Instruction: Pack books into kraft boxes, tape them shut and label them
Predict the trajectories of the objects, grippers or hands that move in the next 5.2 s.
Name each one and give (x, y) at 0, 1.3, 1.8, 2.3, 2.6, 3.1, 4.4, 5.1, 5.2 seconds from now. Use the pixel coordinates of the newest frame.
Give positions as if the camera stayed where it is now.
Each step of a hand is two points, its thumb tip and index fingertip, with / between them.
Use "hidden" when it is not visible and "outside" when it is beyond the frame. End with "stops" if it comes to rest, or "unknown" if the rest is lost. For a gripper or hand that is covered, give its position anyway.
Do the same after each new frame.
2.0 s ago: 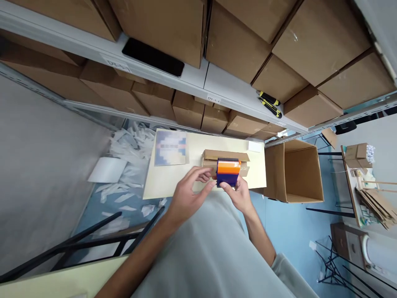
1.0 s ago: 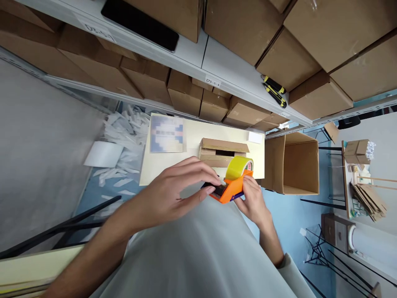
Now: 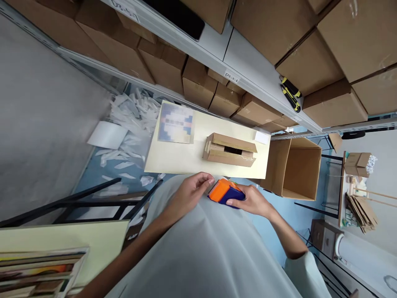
orange and blue tape dispenser: (226, 192) (244, 149) (245, 151) (247, 152) (259, 154) (282, 157) (280, 154) stops
small kraft box: (230, 151) (230, 151) (230, 151) (231, 150) (232, 149) (232, 148) (240, 144) stops
left hand: (216, 177)/(213, 183) (200, 142)/(197, 144) (207, 145)/(199, 141) unknown
right hand: (224, 202)/(230, 198) (243, 152)/(250, 156) (242, 156)/(251, 158) (240, 158)/(250, 161) (254, 160)/(259, 162) (282, 161)/(281, 163) (277, 158)/(280, 159) (274, 157)/(280, 159) (272, 156)/(278, 158)

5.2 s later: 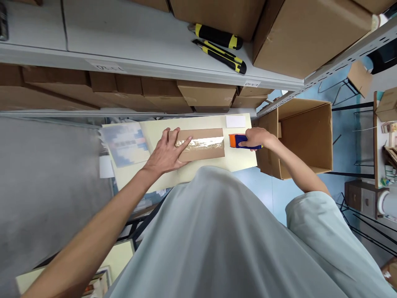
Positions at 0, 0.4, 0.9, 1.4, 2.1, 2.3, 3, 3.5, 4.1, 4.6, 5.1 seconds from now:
orange and blue tape dispenser: (244, 142) (243, 140) (169, 59) (130, 24) (139, 26) stops
small kraft box: (198, 144) (198, 150) (179, 159) (179, 159) (193, 150) (194, 150) (191, 150) (178, 128) (188, 144) (184, 137) (187, 144)
left hand: (191, 159)/(191, 137) (189, 167)/(191, 145) (184, 123)/(161, 79) (155, 104)/(136, 72) (187, 150)/(161, 143) (183, 149)/(167, 141) (172, 151)/(157, 144) (144, 155)/(155, 148) (151, 147)/(162, 148) (137, 154)/(155, 149) (155, 155)/(154, 152)
right hand: (238, 148)/(248, 147) (235, 145)/(241, 143) (179, 81)/(180, 67) (142, 37)/(143, 16) (204, 147)/(224, 132) unknown

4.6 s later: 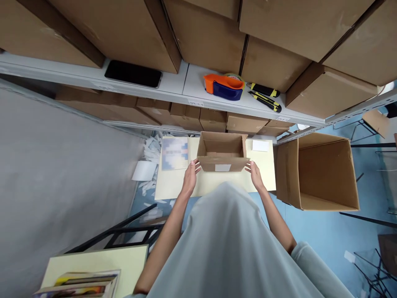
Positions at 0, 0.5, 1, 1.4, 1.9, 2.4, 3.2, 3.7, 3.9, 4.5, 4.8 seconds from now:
small kraft box: (222, 152) (222, 159) (222, 160) (232, 159) (232, 159) (232, 159) (232, 159) (232, 159) (232, 159) (224, 162) (222, 161)
thin book with blue and white cover: (175, 153) (175, 153) (175, 153) (175, 153) (177, 153) (179, 153) (203, 163) (230, 165) (230, 164) (221, 159) (218, 156)
left hand: (192, 160)/(200, 158) (202, 163)/(199, 161) (189, 165)/(190, 165) (175, 166)/(177, 166) (159, 162)/(158, 161) (163, 156)/(159, 161) (180, 170)/(188, 167) (218, 174)/(218, 170) (224, 177)/(220, 170) (204, 174)/(208, 167) (205, 176)/(207, 167)
right hand: (251, 161)/(244, 162) (240, 164)/(244, 159) (255, 164)/(254, 163) (244, 158)/(247, 154) (167, 166)/(173, 158) (170, 166)/(175, 161) (219, 163)/(221, 163) (248, 164)/(245, 167) (246, 164)/(244, 166) (227, 155)/(228, 157) (226, 154)/(225, 154)

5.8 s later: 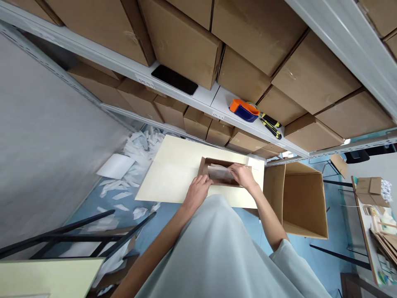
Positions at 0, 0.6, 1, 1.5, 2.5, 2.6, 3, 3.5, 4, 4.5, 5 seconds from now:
left hand: (208, 184)/(213, 186) (207, 185)/(212, 187) (208, 185)/(210, 186) (205, 176)/(202, 170) (210, 172)/(209, 169) (210, 170)/(208, 169) (209, 168)/(203, 163) (206, 166)/(201, 163) (204, 168)/(201, 162) (237, 128)/(240, 122) (238, 136)/(241, 129)
right hand: (230, 170)/(227, 170) (222, 172)/(220, 171) (234, 173)/(230, 170) (243, 165)/(241, 161) (238, 177)/(237, 173) (238, 176)/(237, 173) (239, 175)/(237, 172) (236, 174)/(234, 173) (235, 175)/(233, 173) (248, 120)/(248, 112) (244, 118)/(244, 113)

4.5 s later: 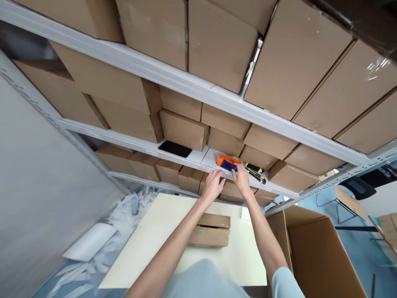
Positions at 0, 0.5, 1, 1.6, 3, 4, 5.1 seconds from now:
orange and blue tape dispenser: (229, 164) (229, 163) (229, 217) (228, 244) (208, 265) (221, 227) (225, 228)
left hand: (223, 179)/(226, 174) (225, 186)/(227, 180) (221, 230)/(222, 229) (222, 232)/(220, 221) (185, 245)/(186, 251) (187, 225)/(185, 228) (199, 221)/(199, 220)
right hand: (233, 170)/(232, 164) (230, 169)/(230, 165) (225, 227)/(224, 223) (226, 253)/(226, 244) (201, 271)/(214, 277) (212, 231)/(226, 235) (214, 233)/(227, 235)

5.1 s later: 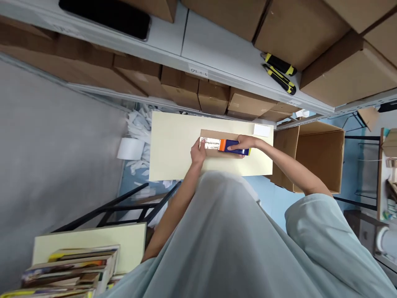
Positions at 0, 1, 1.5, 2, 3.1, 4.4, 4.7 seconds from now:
orange and blue tape dispenser: (234, 147) (259, 150) (256, 155) (255, 107) (232, 52) stops
left hand: (204, 139)/(204, 137) (205, 140)/(205, 142) (205, 139)/(202, 138) (246, 130)/(254, 115) (203, 144)/(192, 134) unknown
right hand: (224, 153)/(237, 153) (253, 153)/(258, 154) (253, 157)/(255, 159) (254, 118)/(256, 113) (239, 142)/(246, 133) (240, 149)/(243, 143) (240, 149)/(240, 142)

